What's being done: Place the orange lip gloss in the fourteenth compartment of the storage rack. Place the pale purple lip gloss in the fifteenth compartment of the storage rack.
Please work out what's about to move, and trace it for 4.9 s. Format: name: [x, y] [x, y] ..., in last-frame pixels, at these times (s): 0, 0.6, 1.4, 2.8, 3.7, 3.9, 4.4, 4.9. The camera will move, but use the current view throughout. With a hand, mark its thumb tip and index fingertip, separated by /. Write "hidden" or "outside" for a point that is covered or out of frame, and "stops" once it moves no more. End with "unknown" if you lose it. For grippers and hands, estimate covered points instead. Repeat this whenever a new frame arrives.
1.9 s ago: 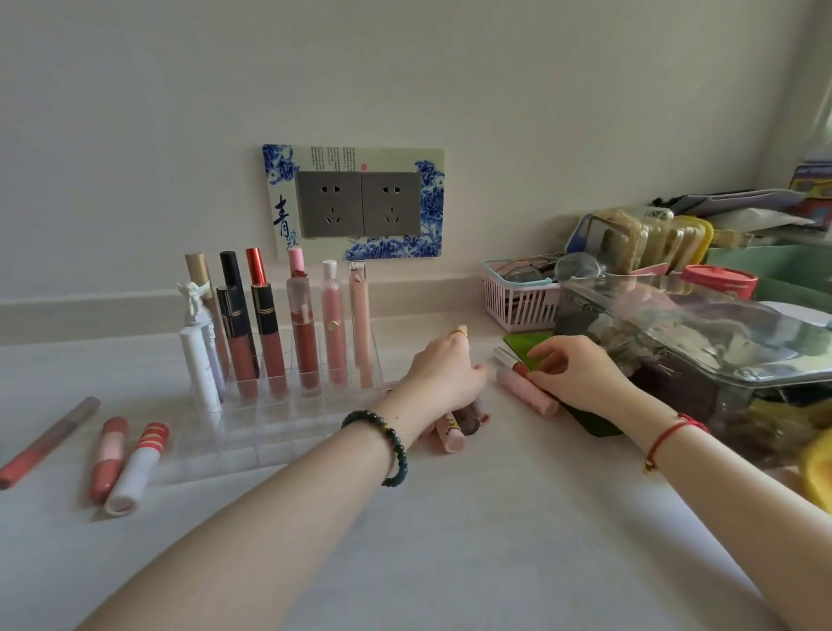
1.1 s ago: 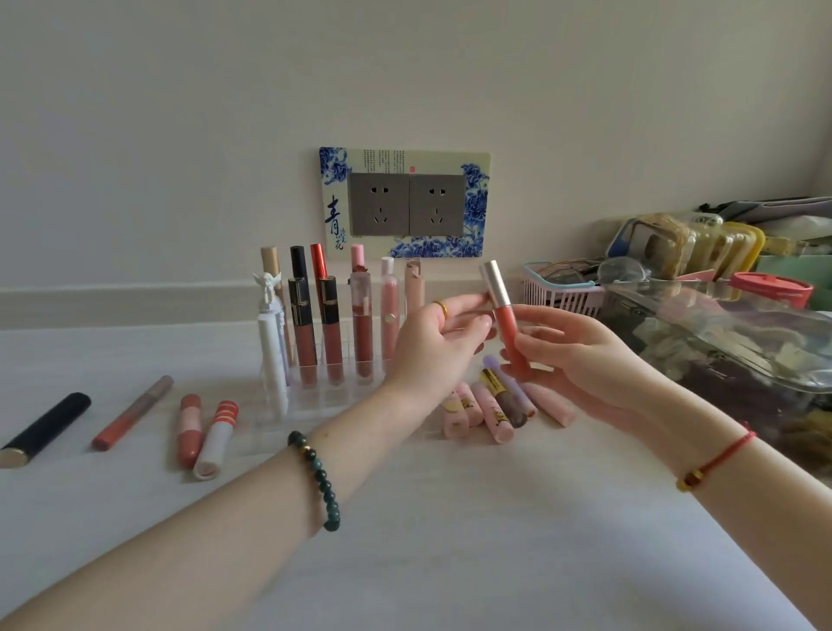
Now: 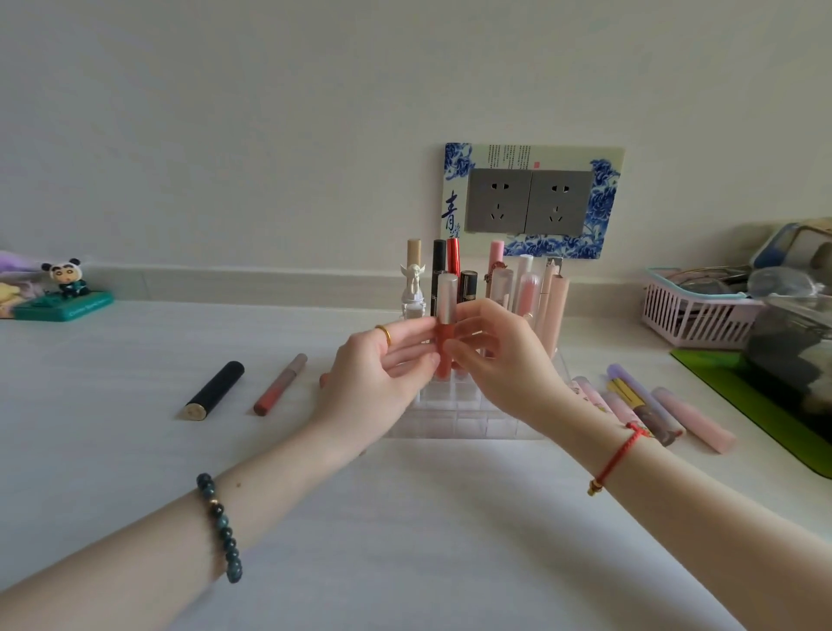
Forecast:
orange lip gloss with silver cap: [445, 324] [443, 352] [442, 342] stops
pale purple lip gloss: [640, 393] [640, 393] hidden [644, 400] [558, 309] [499, 317] [477, 330] [471, 352]
left hand: [436, 355]/[441, 314] [433, 375]/[437, 340] [444, 350]/[453, 315] [679, 416]/[632, 397] [566, 368]/[577, 302] [504, 348]/[519, 311] [505, 395]/[504, 323] [487, 402]/[495, 347]
right hand: [445, 342]/[441, 321] [441, 353]/[438, 325] [518, 316]/[516, 284] [641, 326]/[609, 369] [554, 291]/[556, 238] [498, 302]/[498, 251] [476, 319]/[480, 278] [470, 339]/[471, 300]

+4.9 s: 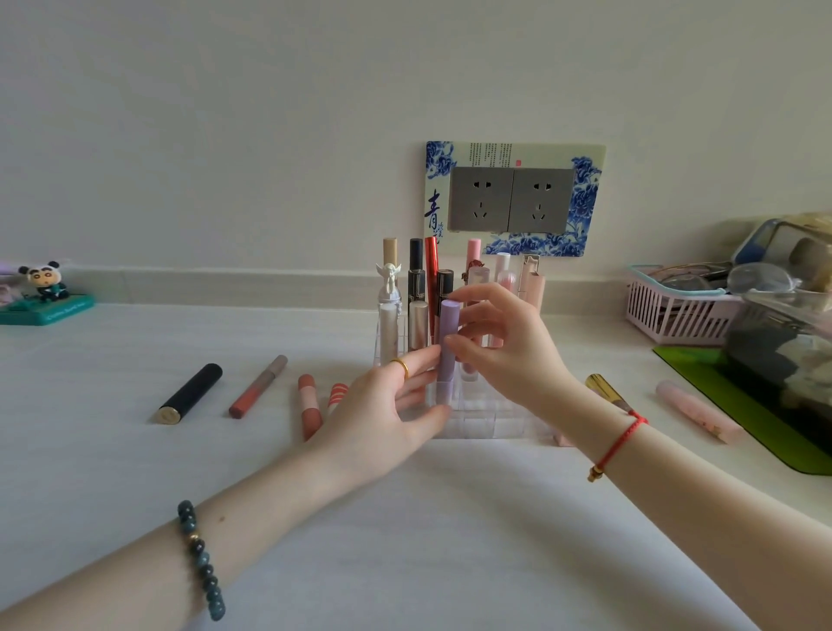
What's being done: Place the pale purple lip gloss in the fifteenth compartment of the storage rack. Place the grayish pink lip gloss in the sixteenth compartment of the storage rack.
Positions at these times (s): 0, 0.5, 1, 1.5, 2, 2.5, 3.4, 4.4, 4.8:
slim grayish pink lip gloss: [259, 386] [259, 386] [259, 386] [259, 386] [272, 385] [257, 370] [449, 511] [487, 388] [493, 321]
left hand: [461, 401]/[469, 346] [462, 402]/[470, 349] [325, 345]/[335, 297] [223, 379]/[214, 324] [243, 407]/[228, 351] [249, 415]/[233, 355] [378, 449]/[398, 428] [467, 422]/[464, 416] [464, 381]/[467, 342]
right hand: [447, 338]/[446, 299] [448, 334]/[452, 291] [438, 283]/[434, 245] [259, 358]/[256, 325] [264, 349]/[286, 362] [254, 330]/[260, 319] [408, 442]/[384, 440] [482, 402]/[484, 360] [493, 303]/[498, 265]

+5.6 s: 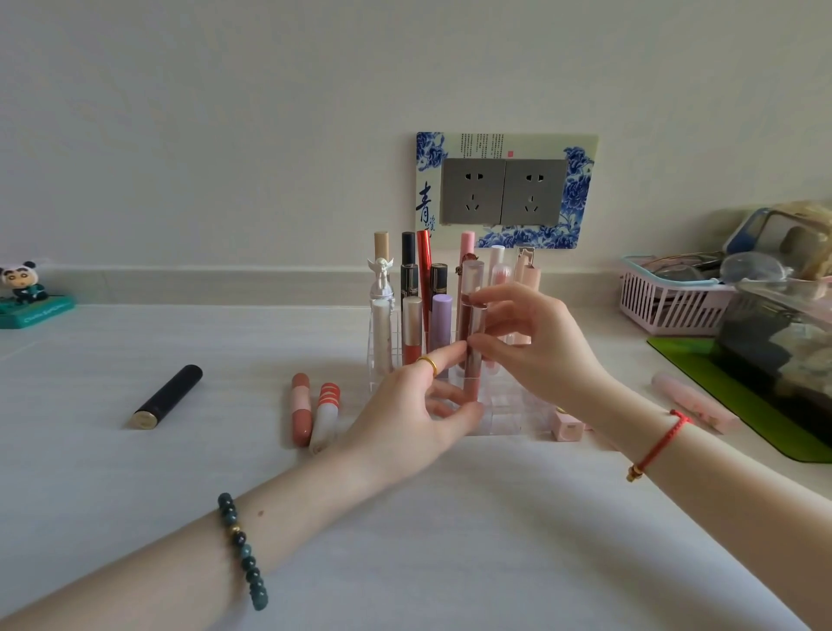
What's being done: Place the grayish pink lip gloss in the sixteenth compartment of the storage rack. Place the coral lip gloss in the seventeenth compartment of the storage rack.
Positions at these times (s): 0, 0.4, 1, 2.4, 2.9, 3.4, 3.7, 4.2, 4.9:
coral lip gloss with pink band: [302, 409] [302, 409] [302, 409] [302, 405] [314, 353] [492, 290] [515, 315] [501, 347] [500, 354]
left hand: [486, 404]/[475, 334] [482, 402]/[480, 335] [454, 384]/[459, 340] [293, 445]/[292, 423] [331, 419]/[339, 362] [413, 375]/[392, 304] [403, 412]/[365, 325] [393, 418]/[384, 355] [391, 416]/[386, 356]
right hand: [468, 337]/[465, 298] [470, 342]/[465, 300] [497, 303]/[500, 262] [278, 342]/[275, 358] [301, 326]/[297, 268] [485, 280]/[492, 232] [508, 311]/[508, 263] [494, 341]/[494, 301] [494, 347]/[495, 309]

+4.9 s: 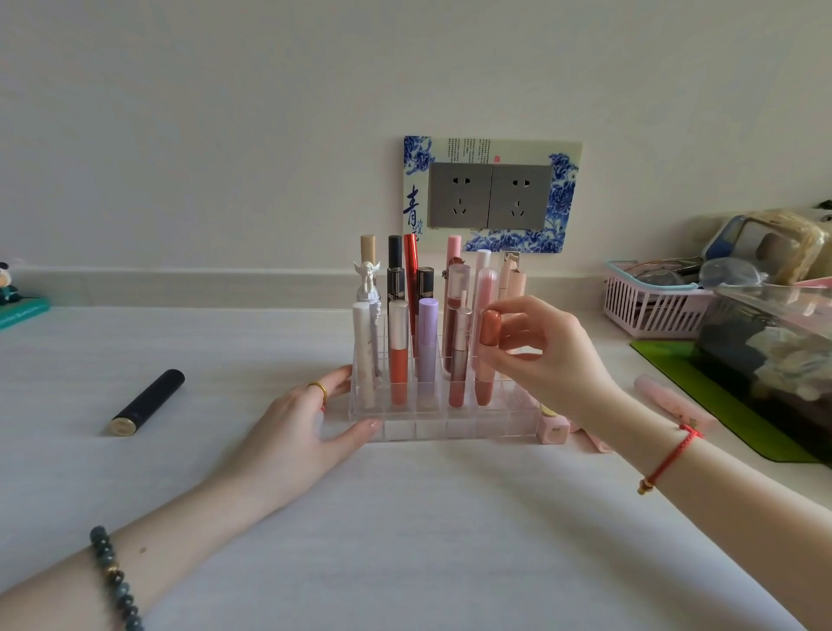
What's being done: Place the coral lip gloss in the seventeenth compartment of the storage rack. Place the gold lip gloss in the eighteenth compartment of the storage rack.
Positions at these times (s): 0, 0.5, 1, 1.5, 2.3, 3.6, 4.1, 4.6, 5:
gold-capped brown lip gloss: [600, 404] [600, 404] [600, 404] [600, 404] [608, 404] [518, 350] [516, 361] stops
left hand: [377, 420]/[372, 360] [378, 421]/[375, 363] [379, 423]/[378, 374] [378, 422]/[380, 372] [374, 422]/[369, 359] [376, 426]/[377, 367] [375, 424]/[373, 363] [376, 425]/[375, 364] [356, 419]/[326, 337]
right hand: [480, 351]/[481, 312] [480, 351]/[483, 311] [488, 331]/[494, 292] [589, 250]/[596, 212] [572, 379]/[571, 354] [512, 331]/[510, 302] [507, 344]/[507, 315] [511, 337]/[514, 304] [480, 307]/[475, 274]

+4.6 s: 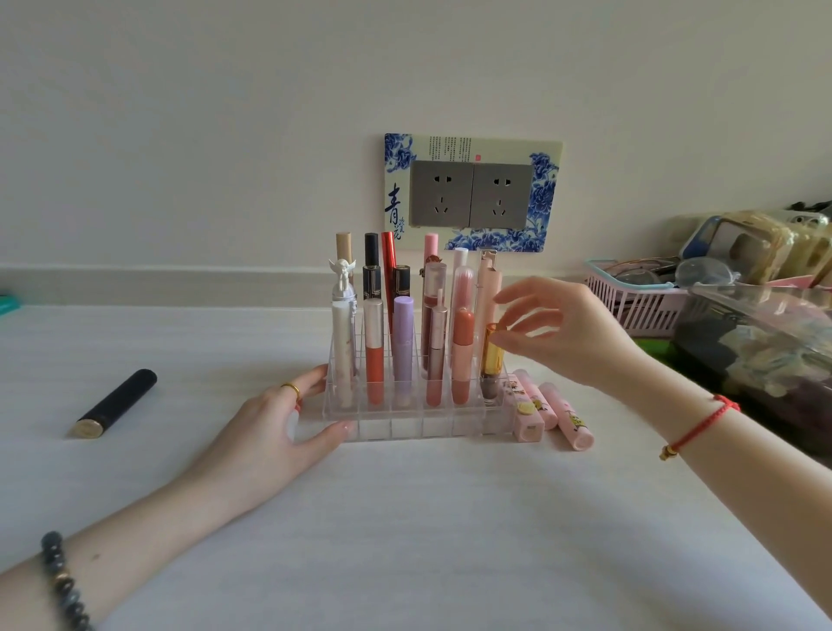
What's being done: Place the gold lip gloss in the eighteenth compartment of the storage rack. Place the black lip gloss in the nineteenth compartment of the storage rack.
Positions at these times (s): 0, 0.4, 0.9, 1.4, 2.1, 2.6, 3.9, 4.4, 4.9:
black lip gloss with gold end: [116, 402] [116, 402] [116, 402] [115, 399] [206, 345] [343, 349] [339, 393] stops
left hand: [351, 424]/[351, 362] [331, 419]/[302, 335] [120, 413]/[88, 339] [103, 434]/[115, 385] [220, 399]/[203, 328] [346, 363]/[347, 338] [338, 385]/[339, 359] [292, 355]/[288, 329] [277, 474]/[261, 378]
right hand: [487, 335]/[491, 303] [453, 305]/[448, 272] [184, 394]/[171, 359] [134, 376]/[155, 366] [201, 340]/[200, 287] [341, 349]/[335, 297] [344, 373]/[332, 340] [339, 316]/[327, 289] [238, 344]/[226, 344]

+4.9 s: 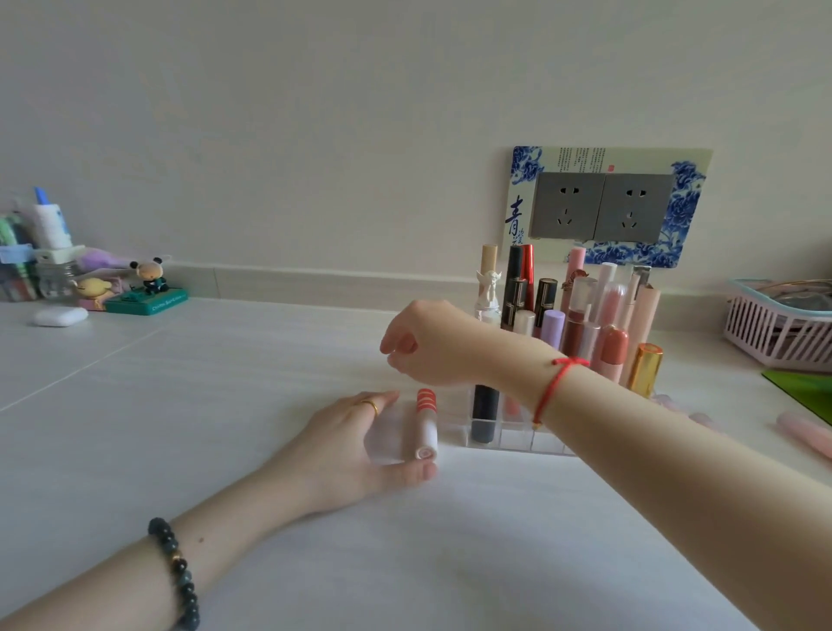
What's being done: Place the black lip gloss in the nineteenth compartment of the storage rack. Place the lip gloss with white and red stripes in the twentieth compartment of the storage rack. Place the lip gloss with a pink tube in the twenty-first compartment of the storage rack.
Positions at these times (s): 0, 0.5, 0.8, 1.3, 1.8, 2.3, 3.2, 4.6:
white lip gloss with red stripes: [426, 424] [423, 417] [415, 364] [514, 323] [545, 352] [539, 373] [520, 396] [519, 401]
left hand: [435, 472]/[400, 378] [432, 451]/[411, 402] [424, 401]/[401, 345] [492, 288]/[498, 303] [473, 355]/[464, 350] [488, 427]/[473, 374] [481, 427]/[468, 373] [484, 432]/[480, 388]
right hand: [394, 345]/[378, 344] [396, 370]/[411, 377] [420, 320]/[384, 322] [486, 355]/[483, 325] [525, 379]/[521, 362] [519, 394]/[521, 369] [511, 388]/[513, 394] [799, 394]/[795, 372]

